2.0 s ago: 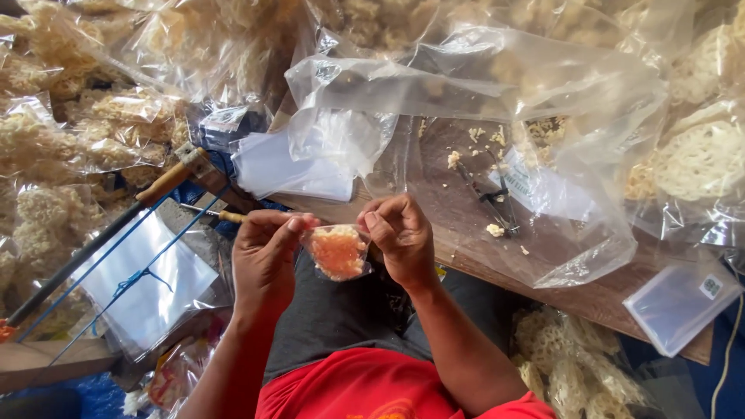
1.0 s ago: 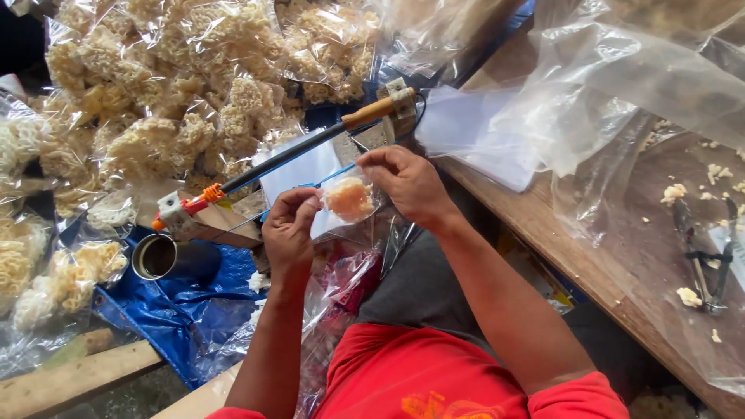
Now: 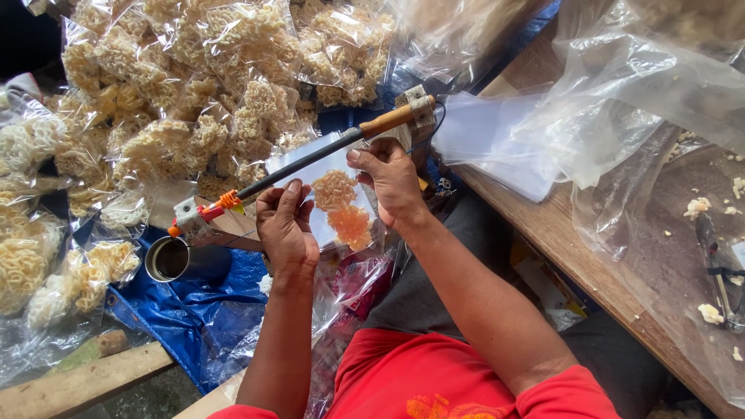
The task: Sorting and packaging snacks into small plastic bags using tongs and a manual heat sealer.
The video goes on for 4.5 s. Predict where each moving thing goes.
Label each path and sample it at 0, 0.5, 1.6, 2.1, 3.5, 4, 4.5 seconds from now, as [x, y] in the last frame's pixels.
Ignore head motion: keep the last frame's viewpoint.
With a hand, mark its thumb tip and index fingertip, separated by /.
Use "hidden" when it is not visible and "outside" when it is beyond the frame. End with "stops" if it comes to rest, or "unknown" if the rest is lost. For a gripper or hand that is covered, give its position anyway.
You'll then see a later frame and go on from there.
small empty clear plastic bag: hidden hidden hidden hidden [580, 355] [565, 385] [535, 349]
metal tongs with black band: [722, 270] [722, 270] [722, 270] [722, 270] [722, 270] [722, 270] [716, 313]
left hand: [290, 184]/[278, 194] [294, 191]/[281, 200] [346, 189]/[398, 162] [465, 383]/[456, 373] [560, 334]/[551, 330] [573, 376]/[582, 356] [539, 334]/[543, 322]
right hand: [350, 153]/[372, 151] [359, 156]/[379, 156] outside/[610, 371] outside [586, 394]/[592, 347] [612, 396]/[608, 395] [721, 345]/outside

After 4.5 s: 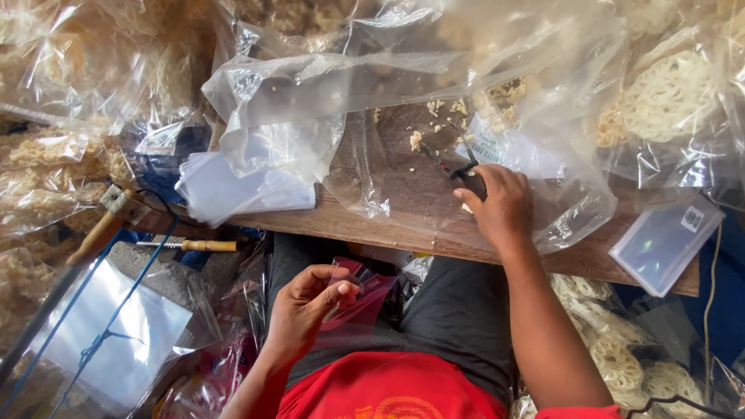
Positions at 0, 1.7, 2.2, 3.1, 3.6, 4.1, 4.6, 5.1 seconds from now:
small empty clear plastic bag: [352, 300] hidden hidden hidden [298, 251] [318, 293] [337, 332] [340, 340]
metal tongs with black band: [460, 170] [589, 59] [619, 58] [509, 200] [523, 104] outside [458, 140] [393, 132]
large clear plastic bag of snacks: [419, 105] [416, 56] [424, 51] [437, 40] [437, 40] [459, 37] [472, 52] [472, 52]
left hand: [344, 288]/[346, 275] [236, 60]/[229, 37] unknown
right hand: [458, 194]/[478, 169] [576, 82]/[624, 44] [581, 83]/[628, 64] [520, 211]/[513, 173] [519, 113]/[528, 94] [546, 18]/outside [459, 160]/[459, 111] [399, 152]/[403, 116]

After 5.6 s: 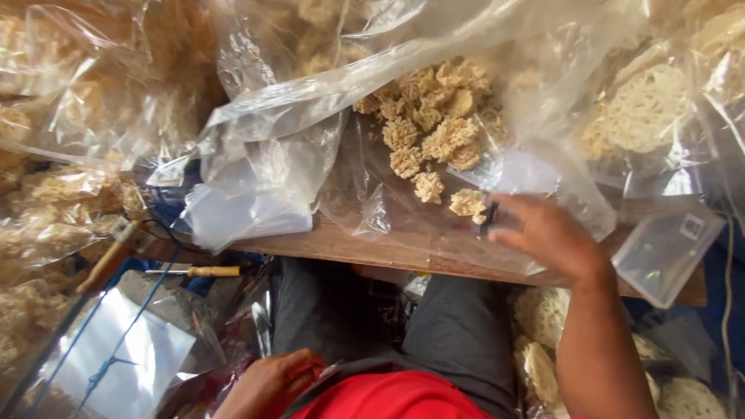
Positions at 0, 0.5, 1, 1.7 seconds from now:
small empty clear plastic bag: [338, 368] [356, 360] [379, 349] [479, 388]
metal tongs with black band: [487, 219] [463, 262] [484, 261] [507, 206]
left hand: [316, 379]/[316, 371] [331, 417]/[335, 413] [361, 356]/[365, 342] [462, 392]/[470, 376]
right hand: [495, 235]/[489, 193] [465, 284]/[470, 239] [488, 281]/[494, 241] [496, 231]/[518, 203]

